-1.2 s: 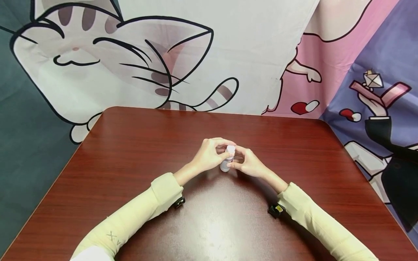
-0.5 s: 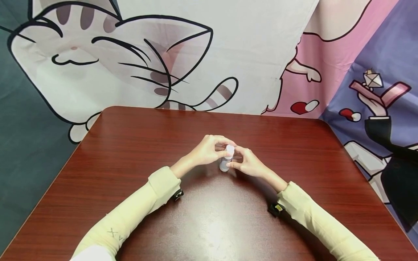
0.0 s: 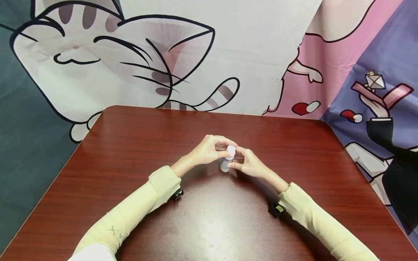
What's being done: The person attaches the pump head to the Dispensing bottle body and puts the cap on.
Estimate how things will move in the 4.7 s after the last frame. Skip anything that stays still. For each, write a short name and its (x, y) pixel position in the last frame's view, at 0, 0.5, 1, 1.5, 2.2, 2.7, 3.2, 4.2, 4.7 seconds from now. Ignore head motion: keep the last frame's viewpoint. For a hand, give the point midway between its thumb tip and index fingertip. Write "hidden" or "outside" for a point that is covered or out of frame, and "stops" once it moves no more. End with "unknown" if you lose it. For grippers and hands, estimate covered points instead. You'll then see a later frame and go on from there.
clear plastic cap: hidden hidden hidden (219, 145) (219, 145) (219, 145) (219, 145) (220, 134) (223, 132)
left hand: (234, 151) (234, 151) (234, 151) (226, 149) (219, 145) (222, 146) (222, 146) (224, 134) (227, 130)

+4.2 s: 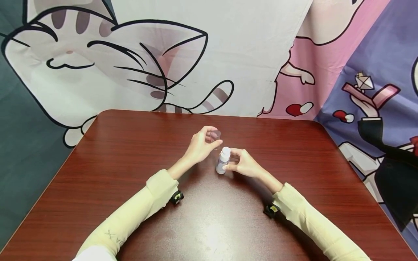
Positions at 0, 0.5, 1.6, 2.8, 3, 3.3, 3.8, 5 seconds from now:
clear plastic cap: (215, 136) (217, 133) (225, 144) (226, 151) stops
left hand: (219, 136) (222, 132) (229, 143) (229, 151) stops

